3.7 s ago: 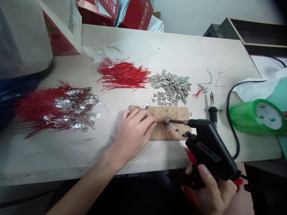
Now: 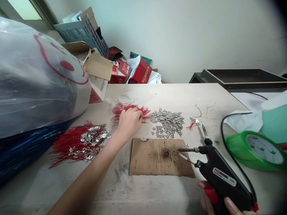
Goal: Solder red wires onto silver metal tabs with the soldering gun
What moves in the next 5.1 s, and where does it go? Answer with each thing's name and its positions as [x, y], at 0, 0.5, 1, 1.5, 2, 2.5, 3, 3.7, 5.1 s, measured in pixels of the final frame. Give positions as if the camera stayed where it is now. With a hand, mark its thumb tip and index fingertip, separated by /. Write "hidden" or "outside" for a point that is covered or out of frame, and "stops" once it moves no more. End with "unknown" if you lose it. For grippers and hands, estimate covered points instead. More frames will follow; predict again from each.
black soldering gun: hidden [225, 180] [217, 161] [225, 176] [218, 169] [225, 167] [220, 169] [226, 168] [236, 171]
thin red wire: hidden [141, 130] [170, 178] [172, 191] [181, 192] [160, 162] [161, 153] [157, 152] [157, 152]
left hand: [139, 116]/[140, 120] [140, 132]/[139, 133] [162, 184]/[162, 189] [164, 201]/[164, 206] [178, 199]/[184, 206] [162, 166]/[163, 166] [160, 154]/[160, 157] [151, 131]/[155, 135] [168, 126]/[169, 129]

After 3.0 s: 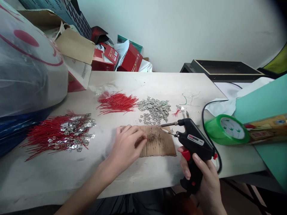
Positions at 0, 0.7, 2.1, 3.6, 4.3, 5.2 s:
black soldering gun: [196, 146] [200, 146] [208, 147] stops
small silver metal tab: hidden hidden [157, 111] [155, 138] stops
left hand: [145, 139]/[146, 142] [138, 119]/[142, 123] [154, 114]/[156, 117] [153, 139]/[157, 138] [153, 139]/[153, 141] [156, 139]/[154, 140]
right hand: [193, 153]/[185, 150] [200, 153]/[190, 147] [206, 153]/[193, 146] [207, 153]/[196, 148] stops

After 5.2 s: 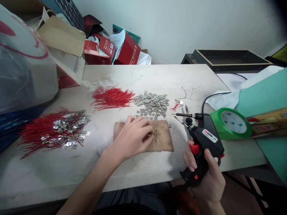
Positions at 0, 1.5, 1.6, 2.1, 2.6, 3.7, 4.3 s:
black soldering gun: [206, 142] [205, 142] [205, 142] [205, 143] [205, 142] [192, 146] [192, 147]
thin red wire: [140, 133] [140, 133] [140, 133] [140, 132] [139, 135] [160, 165] [151, 150]
left hand: [152, 135]/[151, 136] [144, 130]/[143, 132] [138, 130]/[135, 134] [130, 131]/[130, 136] [131, 139]/[138, 140] [150, 173]/[157, 176] [142, 158]/[146, 155]
right hand: [206, 149]/[192, 143] [205, 149]/[195, 143] [204, 149]/[194, 144] [205, 150]/[195, 143] [205, 151]/[194, 147] [166, 163]/[171, 154] [170, 157]/[172, 152]

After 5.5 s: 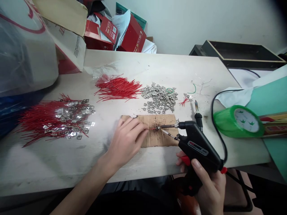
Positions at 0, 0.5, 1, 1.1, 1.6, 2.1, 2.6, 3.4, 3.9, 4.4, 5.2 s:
right hand: [193, 158]/[185, 155] [192, 160]/[185, 156] [190, 160]/[183, 156] [190, 160]/[183, 157] [188, 160]/[182, 156] [188, 158]/[184, 158] [188, 159]/[183, 158] [188, 159]/[183, 156] [191, 161]/[187, 156] [187, 162]/[183, 157] [186, 161]/[183, 156]

